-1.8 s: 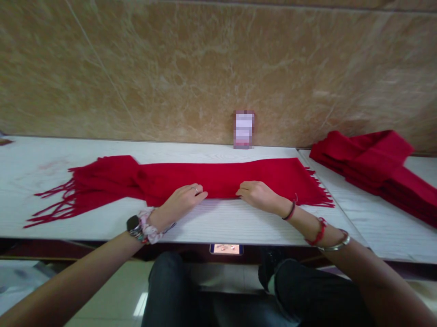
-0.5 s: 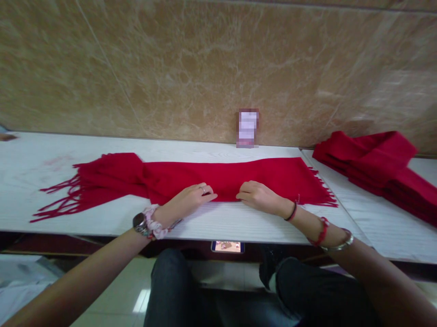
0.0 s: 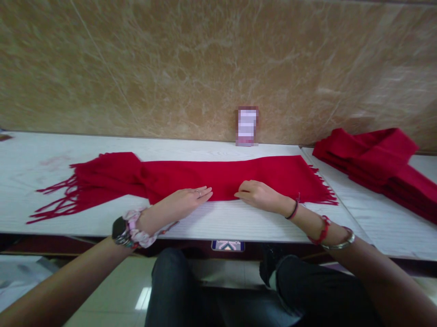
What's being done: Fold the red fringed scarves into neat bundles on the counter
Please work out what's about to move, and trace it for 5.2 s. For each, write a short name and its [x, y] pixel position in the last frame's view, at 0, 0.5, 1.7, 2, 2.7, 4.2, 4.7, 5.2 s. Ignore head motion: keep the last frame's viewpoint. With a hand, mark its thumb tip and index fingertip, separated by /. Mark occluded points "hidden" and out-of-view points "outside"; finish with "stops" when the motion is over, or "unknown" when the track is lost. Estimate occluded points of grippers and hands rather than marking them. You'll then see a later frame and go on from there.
left hand: [195, 198]/[211, 196] [222, 199]/[225, 194] [219, 192]/[224, 185] [224, 182]/[231, 173] [220, 188]/[226, 176] [184, 205]/[194, 193] [181, 195]/[189, 197] [182, 197]/[190, 199]
right hand: [238, 197]/[236, 197] [239, 194]/[239, 195] [241, 197]/[235, 200] [241, 198]/[235, 201] [240, 191]/[238, 196] [223, 191]/[220, 182] [212, 201]/[207, 197] [212, 198]/[210, 200]

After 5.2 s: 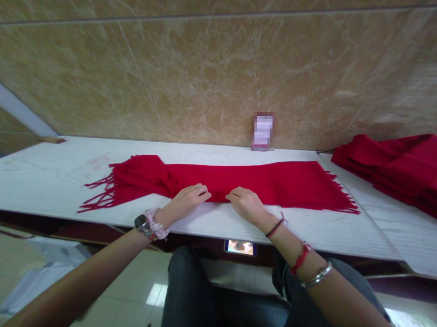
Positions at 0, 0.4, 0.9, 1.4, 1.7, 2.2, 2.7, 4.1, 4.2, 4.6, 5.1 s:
left hand: [202, 196]/[208, 199] [200, 192]/[209, 192] [205, 206]/[213, 201] [207, 209]/[217, 201] [206, 209]/[218, 200] [205, 210]/[217, 200] [192, 201]/[200, 194] [164, 192]/[180, 180] [178, 193]/[191, 185] [180, 203]/[187, 201] [192, 199]/[199, 196]
right hand: [230, 199]/[227, 201] [229, 198]/[226, 199] [233, 204]/[225, 204] [223, 200]/[215, 194] [232, 181]/[226, 173] [236, 174]/[230, 167] [232, 199]/[226, 187] [228, 206]/[219, 200] [228, 206]/[219, 200] [229, 205]/[221, 200] [222, 206]/[217, 201]

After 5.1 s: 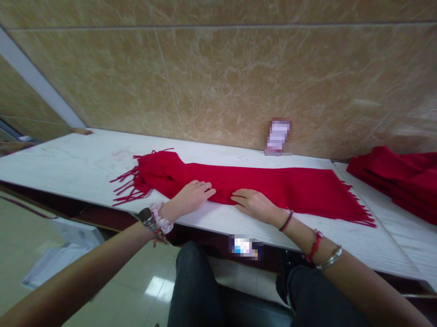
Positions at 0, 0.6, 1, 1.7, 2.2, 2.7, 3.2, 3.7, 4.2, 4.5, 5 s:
left hand: [206, 195]/[212, 194] [214, 198]/[216, 199] [211, 202]/[220, 201] [209, 212]/[220, 203] [212, 205]/[223, 199] [180, 180]/[195, 177] [136, 161]/[137, 162] [156, 188]/[167, 181] [142, 157]/[147, 153] [138, 172]/[147, 161] [185, 190]/[197, 188]
right hand: [235, 205]/[230, 200] [231, 199]/[225, 187] [229, 196]/[222, 186] [232, 183]/[227, 173] [236, 198]/[231, 188] [240, 210]/[235, 196] [240, 210]/[236, 197] unknown

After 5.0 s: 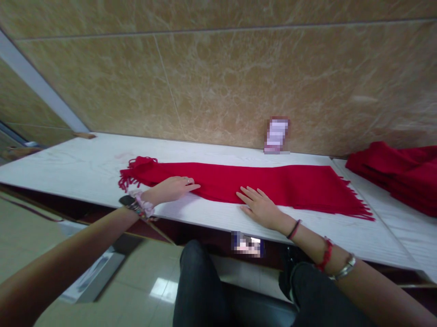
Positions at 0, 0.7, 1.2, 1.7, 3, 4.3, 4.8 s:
left hand: [187, 189]/[199, 187] [190, 189]/[197, 190] [192, 186]/[199, 187] [194, 192]/[201, 194] [214, 190]/[217, 186] [216, 192]/[213, 176] [220, 186]/[224, 174]
right hand: [241, 207]/[236, 194] [241, 203]/[236, 197] [232, 200]/[228, 196] [240, 196]/[238, 196] [234, 196]/[228, 188] [241, 189]/[238, 176] [239, 197]/[237, 183]

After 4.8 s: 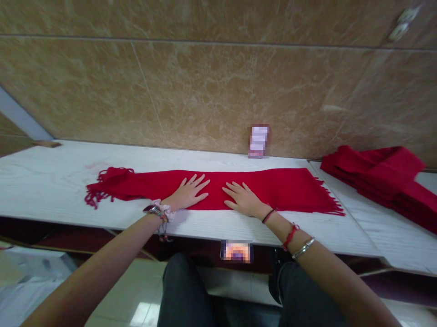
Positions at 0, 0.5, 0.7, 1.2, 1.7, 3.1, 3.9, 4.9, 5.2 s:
left hand: [206, 194]/[209, 181] [192, 205]/[202, 203] [199, 202]/[207, 198] [209, 202]/[211, 203] [208, 207]/[219, 206] [213, 214]/[219, 209] [210, 200]/[213, 188] [213, 203]/[205, 185] [213, 203]/[203, 183]
right hand: [225, 203]/[223, 189] [226, 208]/[218, 206] [230, 205]/[217, 202] [230, 206]/[225, 206] [230, 210]/[225, 209] [219, 192]/[212, 185] [221, 207]/[217, 194] [221, 190]/[214, 183] [218, 188]/[213, 179]

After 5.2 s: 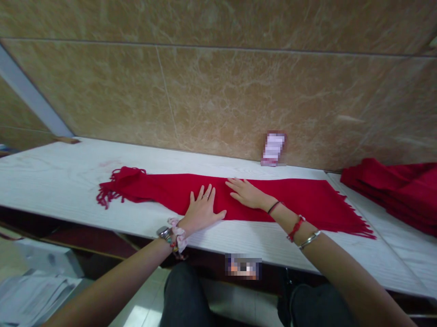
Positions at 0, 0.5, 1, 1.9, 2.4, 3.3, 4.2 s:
red fringed scarf: [227, 198] [228, 197] [228, 196] [226, 198] [225, 196] [310, 185] [298, 199]
left hand: [224, 211]/[215, 189] [223, 209]/[210, 189] [217, 211]/[207, 189] [227, 182]/[229, 176] [236, 181]/[235, 181] [321, 151]/[318, 151] [293, 204]/[289, 188]
right hand: [230, 195]/[225, 185] [232, 188]/[226, 180] [231, 212]/[226, 197] [240, 223]/[233, 213] [234, 217]/[232, 219] [361, 199]/[340, 185] [315, 193]/[309, 181]

